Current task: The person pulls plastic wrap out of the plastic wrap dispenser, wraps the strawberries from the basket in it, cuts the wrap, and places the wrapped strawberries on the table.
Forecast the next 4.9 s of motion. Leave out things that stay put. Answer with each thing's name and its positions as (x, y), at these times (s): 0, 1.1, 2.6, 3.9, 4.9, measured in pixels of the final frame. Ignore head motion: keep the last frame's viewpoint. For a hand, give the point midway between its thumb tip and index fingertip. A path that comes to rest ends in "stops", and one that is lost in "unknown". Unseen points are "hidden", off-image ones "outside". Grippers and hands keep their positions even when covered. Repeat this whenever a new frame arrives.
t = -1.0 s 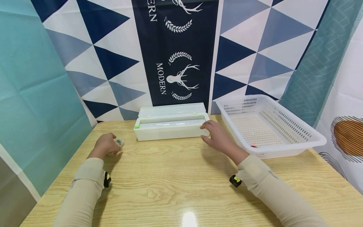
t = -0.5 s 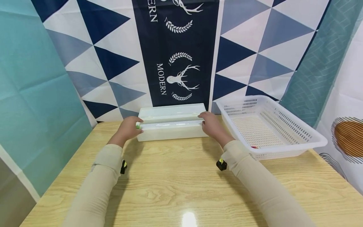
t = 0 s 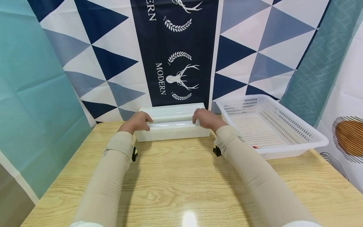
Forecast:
sheet of clear plastic wrap: hidden (174, 119) (174, 117) (173, 114) (172, 111)
left hand: (157, 126) (154, 123) (148, 115) (145, 109) (143, 103)
right hand: (205, 121) (208, 116) (212, 110) (213, 105) (214, 96)

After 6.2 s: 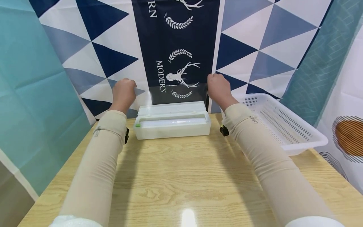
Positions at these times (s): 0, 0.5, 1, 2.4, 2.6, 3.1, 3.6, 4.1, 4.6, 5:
sheet of clear plastic wrap: (172, 103) (172, 101) (172, 98) (173, 91) (172, 90) (172, 87) (172, 84) (172, 82) (172, 83) (174, 90)
left hand: (138, 88) (136, 83) (135, 77) (131, 63) (129, 61) (127, 56) (125, 50) (121, 46) (123, 47) (128, 65)
right hand: (217, 84) (218, 80) (219, 74) (223, 57) (223, 55) (225, 50) (227, 45) (226, 37) (229, 41) (232, 53)

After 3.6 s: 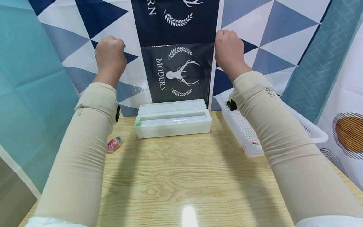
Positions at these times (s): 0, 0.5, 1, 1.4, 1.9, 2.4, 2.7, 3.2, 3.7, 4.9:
sheet of clear plastic wrap: (172, 82) (171, 80) (172, 81) (174, 88) (176, 103) (178, 133) (178, 149) (179, 156) (178, 159) (178, 161)
left hand: (124, 48) (120, 44) (122, 45) (127, 63) (130, 96) (139, 149) (146, 176) (145, 197) (142, 202) (148, 203)
right hand: (227, 42) (226, 35) (229, 38) (232, 50) (239, 77) (238, 129) (230, 159) (230, 186) (231, 192) (230, 186)

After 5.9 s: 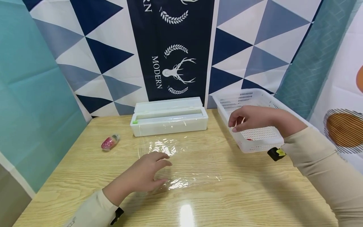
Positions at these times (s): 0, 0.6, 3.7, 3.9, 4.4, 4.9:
red strawberry with green leaves: (250, 139) (250, 139) hidden (246, 131) (245, 129) (246, 127)
right hand: (237, 130) (245, 119) unknown

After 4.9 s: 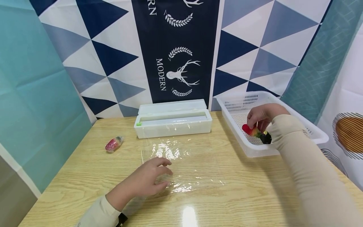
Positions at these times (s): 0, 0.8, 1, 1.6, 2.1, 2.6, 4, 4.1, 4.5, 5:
red strawberry with green leaves: (251, 131) (249, 129) (242, 129) (218, 142) (195, 160) (183, 169) stops
left hand: (176, 179) (176, 179) (176, 179) (177, 177) (176, 175) (176, 176) (172, 177) (169, 180) (155, 200) (152, 196)
right hand: (255, 129) (252, 126) (246, 128) (223, 141) (202, 158) (190, 167) (199, 159) (205, 163) (226, 184) (229, 186)

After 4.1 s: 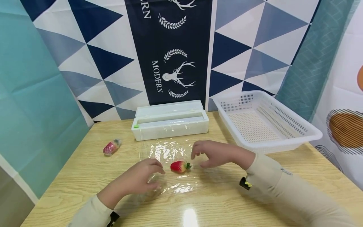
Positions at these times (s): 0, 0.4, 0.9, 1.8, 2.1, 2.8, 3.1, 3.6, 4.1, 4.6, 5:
left hand: (167, 181) (153, 201) (150, 198) (189, 169) (189, 171) (178, 173) (156, 199) (146, 202) (144, 199) (142, 192) (140, 179)
right hand: (203, 163) (224, 183) (226, 185) (226, 185) (226, 185) (226, 185) (229, 184) (230, 182) (228, 181) (226, 169) (220, 159)

